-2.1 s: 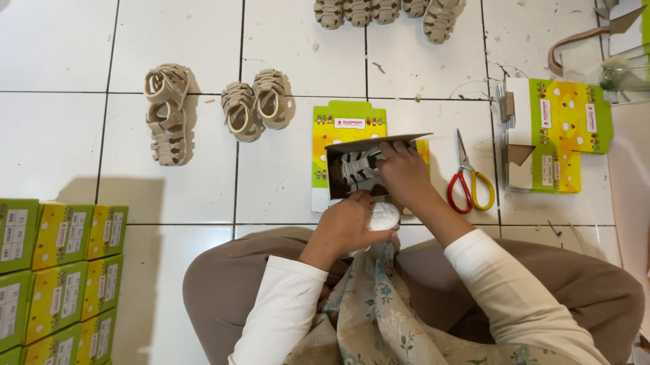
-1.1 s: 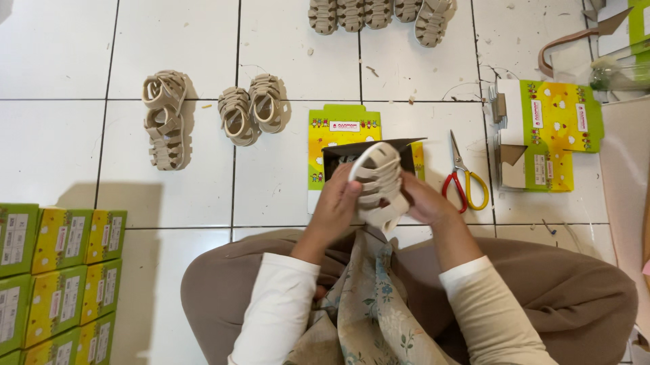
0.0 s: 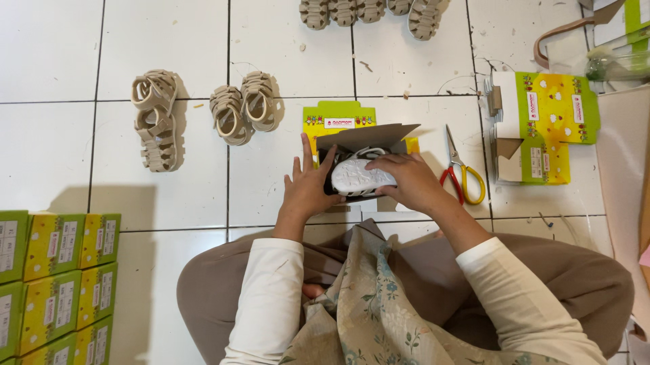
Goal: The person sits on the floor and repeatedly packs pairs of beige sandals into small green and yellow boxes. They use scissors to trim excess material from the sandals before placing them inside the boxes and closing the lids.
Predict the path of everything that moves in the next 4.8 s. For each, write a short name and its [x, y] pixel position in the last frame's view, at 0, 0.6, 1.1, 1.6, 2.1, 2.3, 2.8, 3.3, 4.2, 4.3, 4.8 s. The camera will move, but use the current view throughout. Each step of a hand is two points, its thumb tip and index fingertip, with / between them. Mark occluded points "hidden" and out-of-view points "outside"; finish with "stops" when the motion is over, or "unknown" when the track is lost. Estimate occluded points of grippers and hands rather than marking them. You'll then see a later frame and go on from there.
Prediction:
green and yellow shoe box: [363, 168] [362, 171] [363, 170] [361, 170] [364, 173] [364, 170] [363, 173] [359, 173] [116, 120] [22, 122] outside
left hand: [340, 206]/[334, 148] [330, 191]/[327, 152] [335, 183]/[330, 173] [334, 187]/[312, 152] [339, 204]/[345, 175] [362, 206]/[347, 161] [366, 212]/[367, 168] [355, 200]/[366, 163] [109, 237]/[83, 230] [121, 219]/[103, 215] [142, 199]/[126, 191]
right hand: [380, 195]/[370, 169] [391, 190]/[364, 176] [391, 176]/[392, 155] [384, 182]/[394, 150] [388, 205]/[388, 165] [371, 199]/[381, 154] [377, 206]/[366, 160] [374, 202]/[367, 158] [177, 126]/[162, 123] [89, 113]/[87, 120] outside

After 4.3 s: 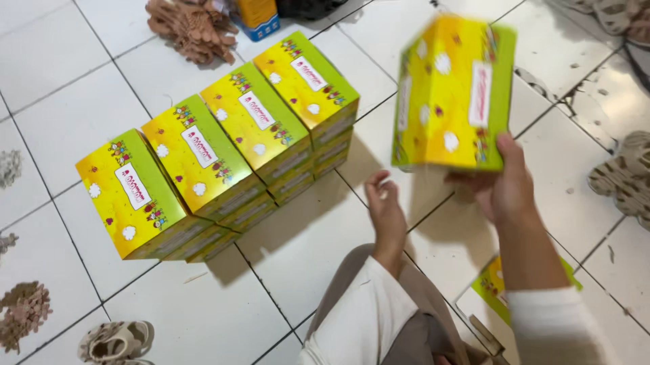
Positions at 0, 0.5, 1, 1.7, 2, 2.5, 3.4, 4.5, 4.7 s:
green and yellow shoe box: [454, 96] [313, 53] [306, 80] stops
green and yellow shoe box: [493, 294] [493, 294] [493, 294] [537, 310] [537, 304] [648, 339] [571, 318] [568, 323] [622, 338]
left hand: [398, 183]/[389, 168] [420, 185]/[413, 169] [421, 186]/[413, 170] [497, 306]/[492, 276] [496, 302]/[488, 270] outside/[546, 296] [520, 285]/[537, 250] [537, 301]/[533, 263] [563, 298]/[555, 284]
right hand: [505, 131]/[473, 124] [355, 32]/[339, 42] [409, 61]/[399, 48] outside outside outside outside [560, 325]/[583, 322] [619, 363]/[640, 347]

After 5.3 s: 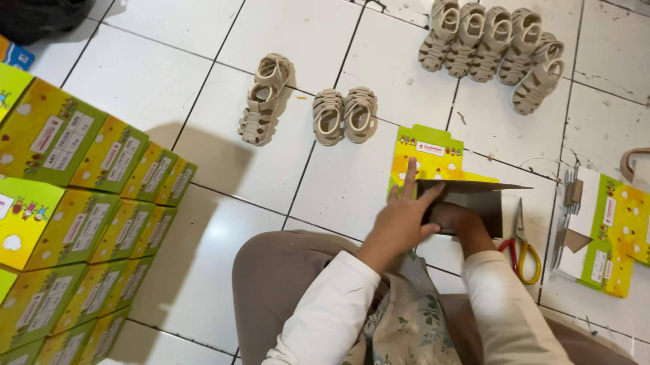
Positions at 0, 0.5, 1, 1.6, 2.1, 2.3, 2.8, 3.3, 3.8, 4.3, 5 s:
green and yellow shoe box: [457, 208] [441, 204] stops
beige sandal with white sole: [360, 113] [360, 113] [342, 138] [364, 152] [338, 151] [335, 153] [341, 151] [348, 156] [348, 156] [346, 156] [342, 155]
red and yellow handled scissors: [519, 241] [519, 241] [519, 241] [519, 241] [519, 241] [519, 241] [535, 257] [446, 165] [427, 150] [425, 153] [422, 153]
left hand: [435, 232]/[443, 182] [273, 141]/[273, 132] [327, 134]/[330, 127] [362, 160]/[342, 128] [332, 150]/[330, 140] [322, 148]/[338, 143] [316, 141]/[353, 142] [330, 145]/[362, 147] [332, 143]/[362, 141] [329, 142]/[359, 143] [326, 143]/[356, 141]
right hand: [420, 219]/[431, 219] [351, 148]/[359, 119] [356, 163]/[362, 150] [398, 152]/[393, 154] [476, 156]/[469, 150] [533, 205]/[538, 203] [526, 237]/[535, 232] [467, 187]/[447, 142] [456, 161]/[432, 129] [453, 165]/[432, 133] [447, 169]/[427, 135]

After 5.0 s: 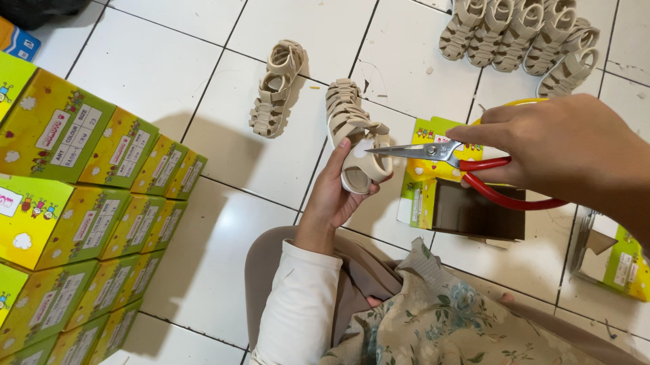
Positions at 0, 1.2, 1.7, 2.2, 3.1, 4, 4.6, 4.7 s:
beige sandal with white sole: [357, 150] [358, 150] [342, 136] [337, 136] [353, 134] [293, 137] [243, 150] [247, 147]
red and yellow handled scissors: [450, 153] [453, 156] [444, 168] [366, 201] stops
left hand: [344, 138]/[375, 137] [344, 140]/[369, 136] [328, 138]/[348, 127] [333, 146]/[337, 126] [356, 151]/[343, 120] [265, 140]/[294, 117] [213, 160]/[227, 133] [218, 156]/[234, 131]
right hand: [476, 170]/[455, 132] [486, 169]/[463, 139] [442, 188]/[441, 166] [380, 176]/[380, 175] [376, 167]/[386, 170] [349, 153]/[346, 121] [296, 96]/[284, 77] [288, 85]/[279, 70]

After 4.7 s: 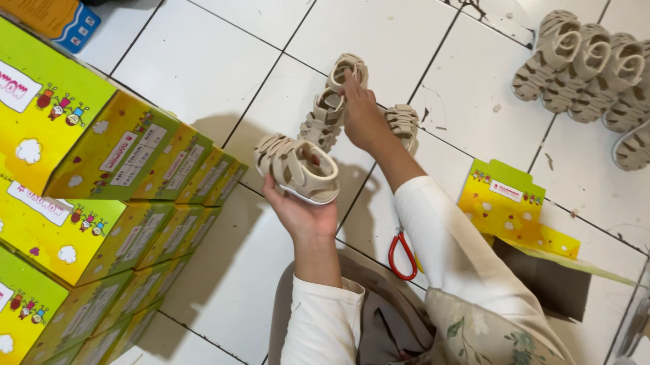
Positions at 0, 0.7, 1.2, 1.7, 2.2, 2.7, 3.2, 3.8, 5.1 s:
beige sandal with white sole: [298, 169] [307, 167] [335, 178] [366, 208] [365, 208] [388, 212] [389, 212] outside [564, 356]
beige sandal with white sole: [348, 74] [368, 96] [393, 151] [425, 187] [420, 184] [444, 192] [444, 198] outside [505, 260]
beige sandal with white sole: [322, 120] [361, 157] [366, 151] [371, 145] stops
left hand: [268, 176]/[286, 149] [276, 174]/[296, 146] [290, 169]/[346, 133] [318, 189]/[376, 155] [319, 189]/[369, 155] [338, 196]/[381, 168] [341, 190]/[392, 161] outside/[533, 321] [512, 347]/[508, 296]
right hand: [347, 105]/[341, 89] [371, 141]/[371, 137] [427, 222]/[424, 213] [437, 262]/[437, 246] [471, 259]/[463, 251] [469, 231]/[484, 220] [515, 299]/[521, 286] outside [527, 270]/[527, 261]

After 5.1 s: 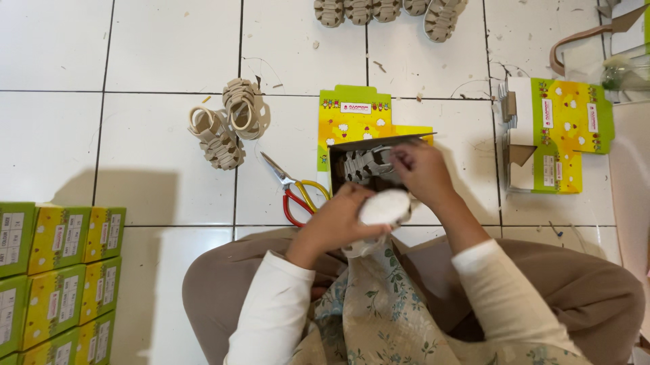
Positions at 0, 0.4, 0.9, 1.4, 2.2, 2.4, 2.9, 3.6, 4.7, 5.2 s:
beige sandal with white sole: [382, 213] [415, 147] [381, 175] [378, 178] [380, 171] [380, 171] [380, 171] hidden hidden hidden
left hand: [383, 230]/[373, 193] [331, 158]/[334, 150] [352, 201]/[342, 146] [353, 191]/[340, 150] [348, 203]/[343, 173] [348, 197]/[342, 169] [343, 183]/[323, 157] [372, 192]/[370, 149] [362, 195]/[371, 153] [357, 189]/[368, 155]
right hand: [391, 164]/[392, 157] [436, 169]/[408, 140] [400, 193]/[381, 166] [402, 190]/[378, 174] [406, 200]/[405, 169] [399, 195]/[404, 166] [398, 182]/[420, 130] [380, 193]/[377, 147] [378, 202]/[375, 156] [375, 200]/[376, 154]

